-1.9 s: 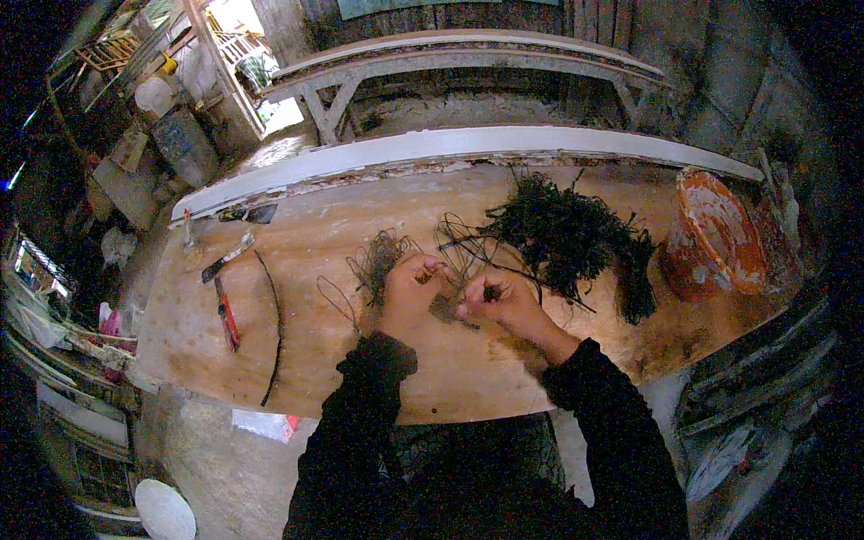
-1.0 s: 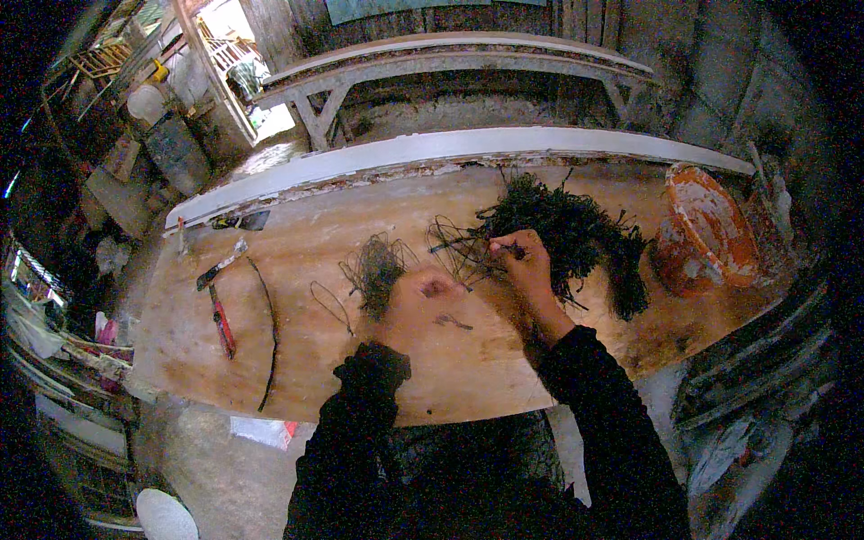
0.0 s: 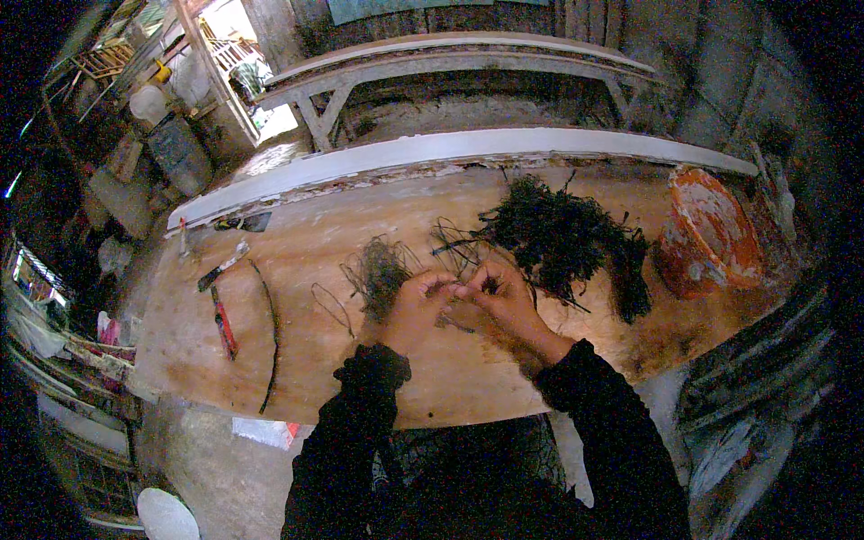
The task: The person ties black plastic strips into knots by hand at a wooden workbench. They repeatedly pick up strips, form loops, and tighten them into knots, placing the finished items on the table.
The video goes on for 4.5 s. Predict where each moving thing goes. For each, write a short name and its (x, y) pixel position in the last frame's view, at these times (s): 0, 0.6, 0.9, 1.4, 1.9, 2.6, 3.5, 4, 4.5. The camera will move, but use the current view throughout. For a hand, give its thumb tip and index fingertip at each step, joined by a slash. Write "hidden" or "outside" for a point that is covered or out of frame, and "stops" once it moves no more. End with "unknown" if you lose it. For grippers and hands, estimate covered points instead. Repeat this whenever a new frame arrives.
black plastic strip: (455, 285) (470, 276) (434, 249) (401, 248) (371, 248) (394, 265) (457, 269) (397, 264) (375, 280)
left hand: (455, 288)/(456, 284) (461, 305)/(457, 308) (407, 263)/(406, 262) (320, 249)/(315, 250) (336, 245)/(328, 248) (372, 250)/(372, 250) (455, 292)/(448, 292) (369, 252)/(363, 255) (357, 251)/(354, 247)
right hand: (468, 290)/(473, 293) (486, 259)/(487, 252) (462, 230)/(462, 224) (360, 213)/(363, 212) (399, 227)/(413, 228) (418, 277)/(411, 269) (461, 247)/(457, 237) (424, 269)/(426, 265) (388, 307)/(395, 311)

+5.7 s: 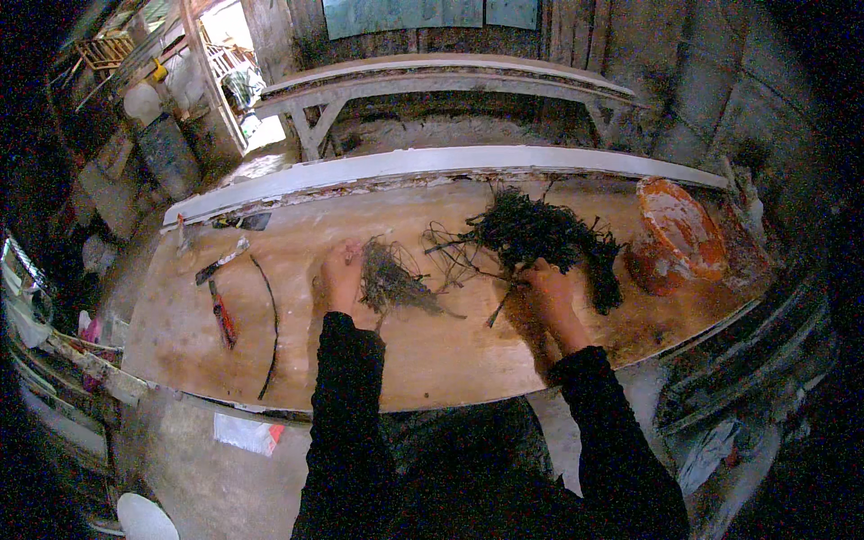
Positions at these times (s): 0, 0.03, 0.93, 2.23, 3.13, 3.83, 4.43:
black plastic strip: (497, 275) (496, 274) (474, 264) (438, 232) (423, 236) (391, 235) (408, 251)
left hand: (358, 251)/(356, 243) (359, 248)/(357, 239) (435, 263)/(436, 259) (420, 254)/(417, 245) (420, 255)/(425, 253) (398, 248)/(403, 251) (410, 250)/(414, 254)
right hand: (524, 290)/(526, 278) (525, 290)/(527, 278) (512, 272)/(523, 281) (432, 251)/(435, 255) (429, 254)/(436, 256) (426, 271)/(417, 254) (431, 253)/(427, 250)

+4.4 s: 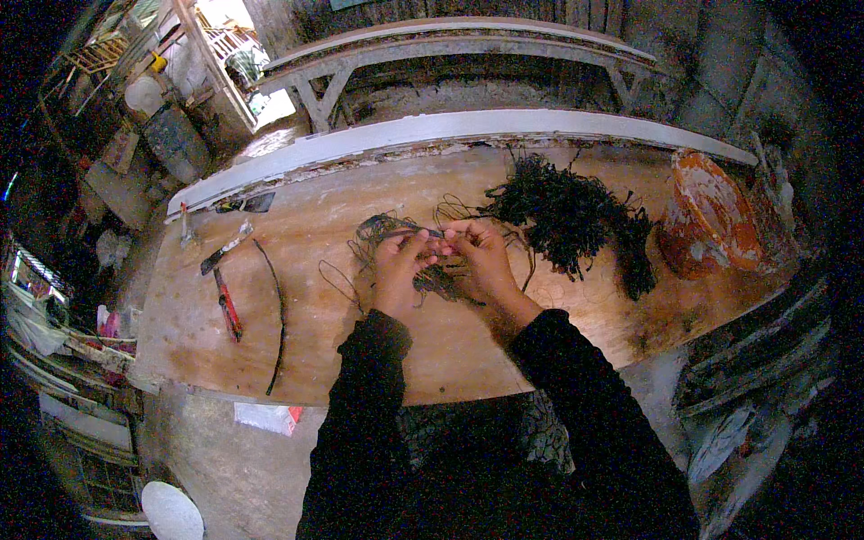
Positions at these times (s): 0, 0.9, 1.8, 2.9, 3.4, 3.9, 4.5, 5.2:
black plastic strip: (423, 232) (434, 210) (440, 249) (442, 238) (440, 243) (437, 243) (440, 238) (431, 244)
left hand: (424, 232)/(429, 235) (428, 235)/(429, 237) (435, 239)/(438, 235) (438, 239)/(420, 222) (434, 243)/(415, 220) (429, 236)/(427, 233) (440, 241)/(436, 233) (412, 229)/(414, 234)

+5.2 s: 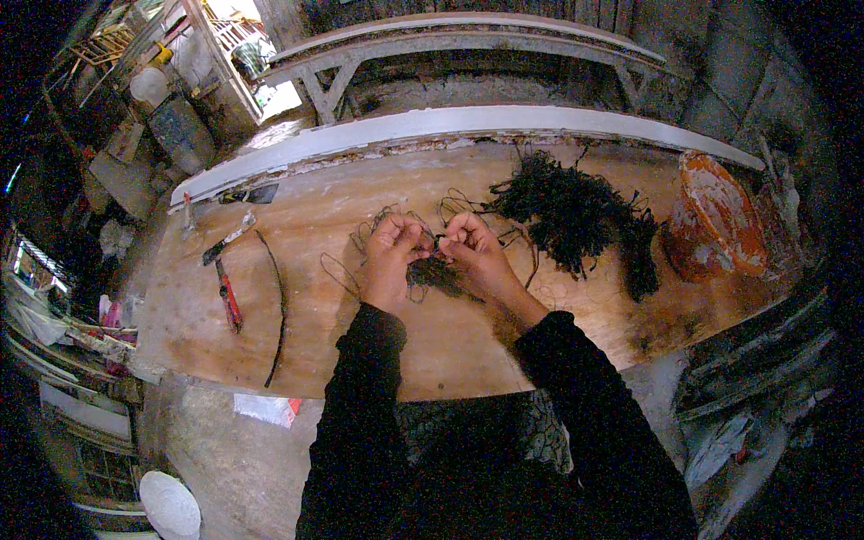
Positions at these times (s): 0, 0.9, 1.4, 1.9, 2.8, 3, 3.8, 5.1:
black plastic strip: (435, 239) (435, 227) (436, 237) (480, 243) (492, 257) (484, 256) (433, 248) (464, 240)
left hand: (417, 224)/(418, 228) (425, 225)/(427, 209) (433, 229)/(415, 204) (462, 266)/(457, 253) (481, 296)/(475, 287) (472, 286)/(463, 277) (409, 223)/(406, 224) (447, 242)/(446, 242)
right hand: (443, 243)/(450, 235) (466, 239)/(452, 227) (461, 275)/(452, 269) (500, 230)/(504, 216) (499, 230)/(496, 224) (497, 229)/(494, 222) (462, 263)/(462, 258) (486, 239)/(490, 237)

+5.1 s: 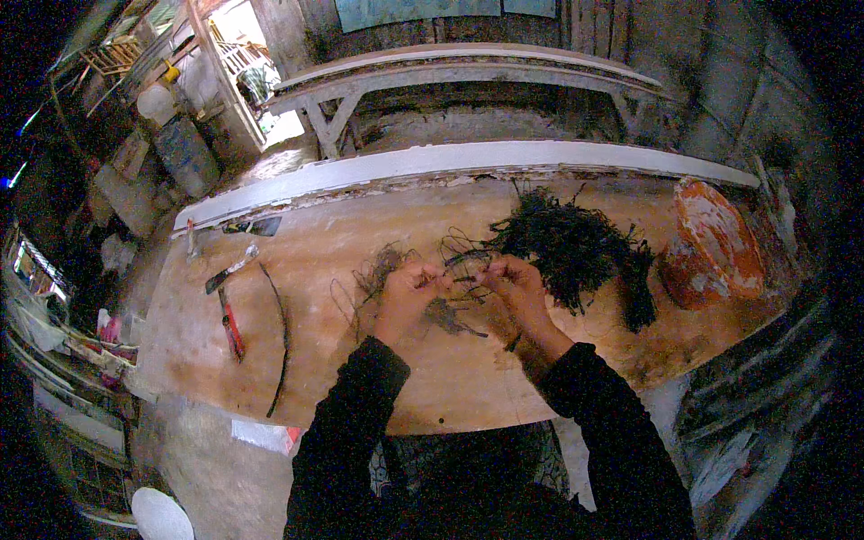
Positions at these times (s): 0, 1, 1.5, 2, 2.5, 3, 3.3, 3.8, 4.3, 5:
black plastic strip: (462, 278) (443, 292) (491, 286) (433, 286) (469, 283) (464, 270) (432, 285) (472, 282) (470, 274) (440, 301)
left hand: (445, 281)/(444, 281) (429, 271)/(428, 268) (489, 324)/(482, 319) (416, 266)/(413, 266) (449, 289)/(451, 286) (438, 276)/(433, 276) (418, 265)/(414, 265) (460, 299)/(459, 294) (446, 283)/(440, 283) (430, 274)/(431, 272)
right hand: (483, 278)/(487, 276) (459, 315)/(460, 315) (498, 260)/(500, 254) (458, 321)/(458, 319) (477, 282)/(487, 281) (494, 264)/(495, 260) (456, 323)/(458, 319) (483, 274)/(492, 274) (496, 262)/(496, 258) (450, 344)/(447, 335)

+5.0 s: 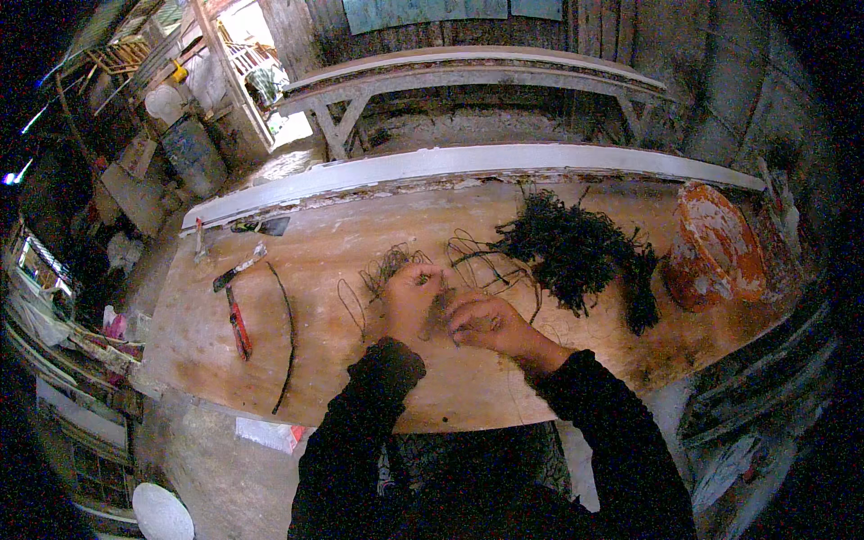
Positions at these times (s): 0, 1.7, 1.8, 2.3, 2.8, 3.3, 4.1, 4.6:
black plastic strip: (447, 301) (443, 295) (448, 299) (496, 293) (452, 278) (432, 287) hidden hidden
black plastic strip: (477, 254) (477, 254) (477, 254) (477, 254) (477, 254) (477, 254) (502, 247) (463, 301)
left hand: (438, 275)/(439, 272) (425, 269)/(425, 268) (427, 271)/(428, 270) (497, 338)/(496, 335) (424, 265)/(429, 267) (414, 258)/(416, 262) (426, 264)/(419, 243) (438, 290)/(454, 268)
right hand: (456, 342)/(454, 334) (458, 336)/(453, 329) (462, 330)/(464, 328) (503, 272)/(501, 261) (481, 281)/(483, 276) (455, 320)/(454, 310) (538, 256)/(539, 247) (466, 316)/(465, 305)

